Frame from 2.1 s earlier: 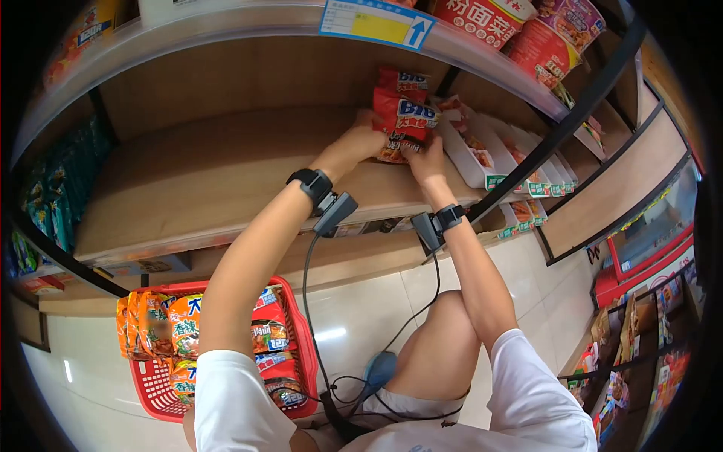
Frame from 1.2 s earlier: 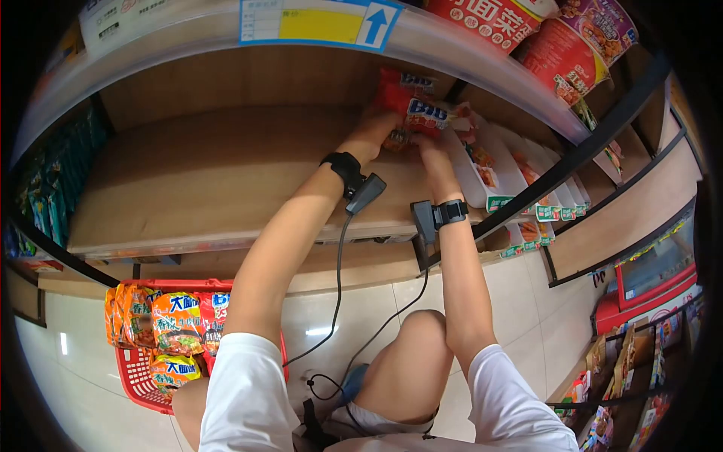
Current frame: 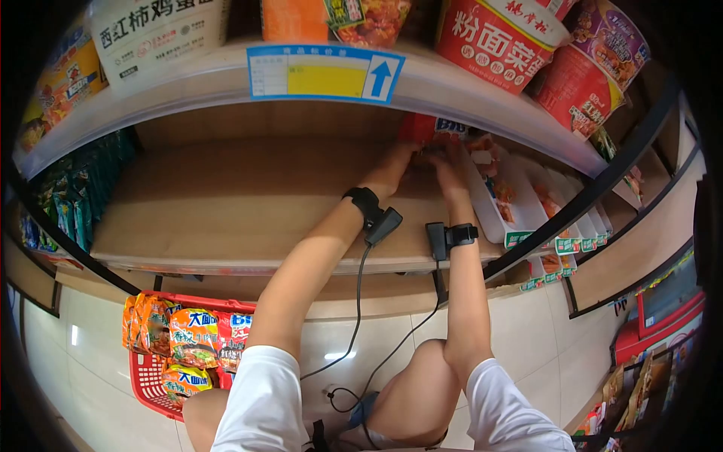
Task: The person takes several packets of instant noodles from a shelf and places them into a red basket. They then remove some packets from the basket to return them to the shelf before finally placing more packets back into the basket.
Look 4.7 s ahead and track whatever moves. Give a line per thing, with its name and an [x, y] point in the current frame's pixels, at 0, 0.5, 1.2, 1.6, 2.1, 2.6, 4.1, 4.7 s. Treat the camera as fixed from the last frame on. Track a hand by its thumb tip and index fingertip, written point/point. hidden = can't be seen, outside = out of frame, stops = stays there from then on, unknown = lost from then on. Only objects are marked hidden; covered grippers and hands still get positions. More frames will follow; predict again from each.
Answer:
left hand: [418, 146]/[421, 146] [427, 138]/[422, 136] [388, 136]/[391, 144] [267, 307]/[276, 319] [221, 342]/[230, 342] [230, 338]/[235, 340] [243, 335]/[244, 334] [225, 332]/[241, 338]
right hand: [429, 156]/[437, 136] [428, 150]/[435, 133] [416, 146]/[417, 133] [262, 257]/[279, 263] [249, 357]/[265, 343] [254, 349]/[265, 344] [253, 328]/[274, 337] [254, 335]/[272, 343]

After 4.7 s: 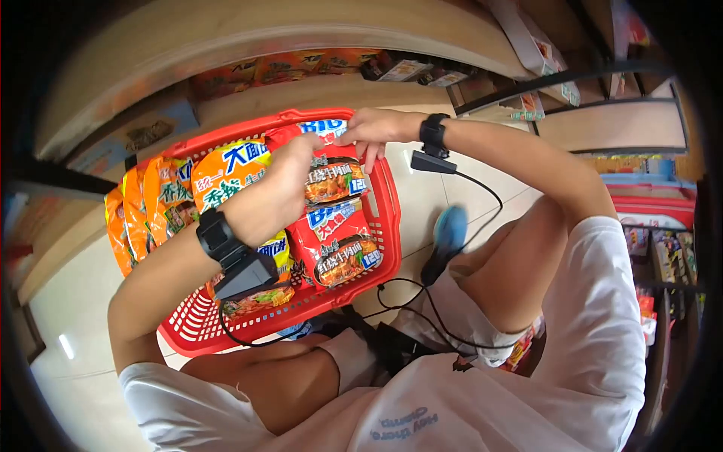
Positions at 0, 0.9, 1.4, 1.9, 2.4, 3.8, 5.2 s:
red BIG noodle packet: [323, 165] [348, 180] [504, 11] hidden hidden hidden hidden
red BIG noodle packet: [337, 242] [337, 242] [337, 242] [337, 242] [337, 242] [346, 247] [357, 247]
left hand: [326, 141]/[340, 148] [367, 198]/[343, 195] [521, 10]/outside outside [505, 4]/outside [249, 261]/[222, 264] [343, 279]/[319, 255]
right hand: [338, 146]/[351, 155] [399, 164]/[387, 164] [544, 34]/[527, 21] [515, 18]/[513, 13] [512, 10]/[506, 2] [339, 224]/[329, 211] [392, 214]/[389, 211]

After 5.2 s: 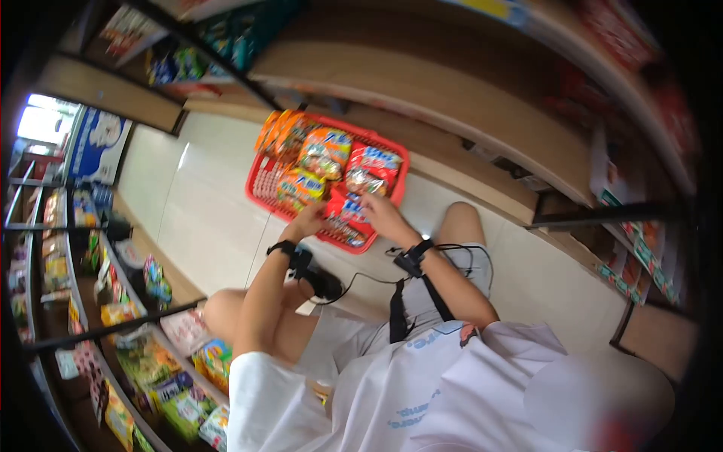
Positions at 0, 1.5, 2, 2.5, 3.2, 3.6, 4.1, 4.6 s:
red BIG noodle packet: [347, 218] [583, 127] [578, 113] stops
left hand: [329, 227]/[331, 209] [567, 111]/[565, 109] [556, 114]/[549, 108] [366, 145]/[368, 145] [344, 194]/[341, 189] [353, 186]/[348, 176] [361, 178]/[349, 166] [360, 179]/[357, 169]
right hand: [364, 208]/[364, 206] [562, 131]/[589, 118] [564, 143]/[587, 135] [538, 159]/[543, 151] [361, 201]/[366, 191] [365, 195]/[368, 186] [369, 192]/[368, 187] [367, 193]/[364, 192]

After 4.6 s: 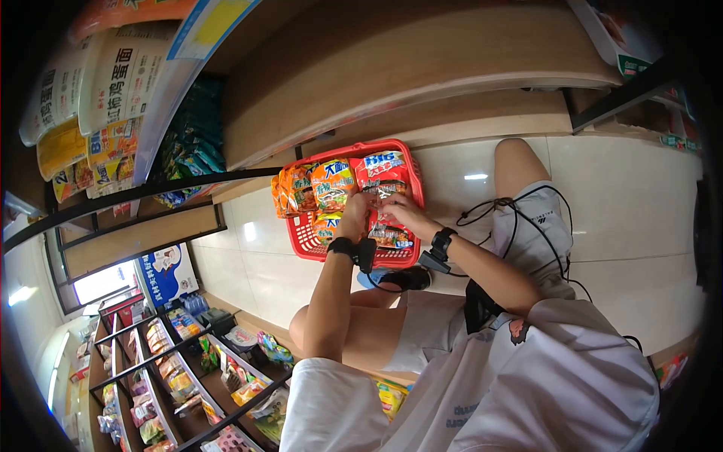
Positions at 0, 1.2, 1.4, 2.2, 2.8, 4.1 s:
red BIG noodle packet: [381, 177] [359, 195] [347, 194] [456, 46] outside outside
left hand: [372, 195]/[367, 185] [367, 229]/[355, 209] [362, 232]/[336, 211] [465, 142]/[424, 76] [524, 10]/outside [412, 109]/[418, 96]
right hand: [382, 208]/[382, 206] [375, 227]/[378, 224] [374, 226]/[376, 220] [506, 101]/[512, 70] [544, 10]/outside [485, 88]/[482, 81]

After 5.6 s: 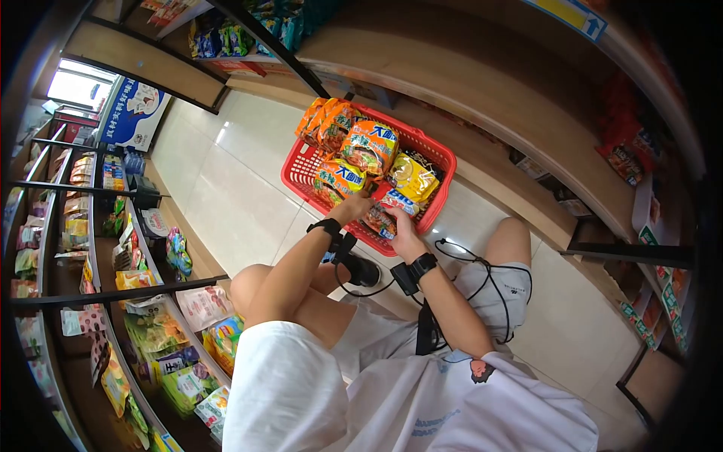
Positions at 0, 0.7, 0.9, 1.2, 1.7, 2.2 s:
left hand: [375, 200]/[368, 197] [371, 212]/[376, 210] [371, 211]/[378, 208] [375, 216]/[383, 211] [373, 214]/[374, 206] [364, 208]/[375, 206]
right hand: [383, 221]/[387, 206] [384, 226]/[389, 207] [384, 227]/[389, 207] [385, 232]/[387, 209] [387, 222]/[385, 210] [396, 208]/[388, 207]

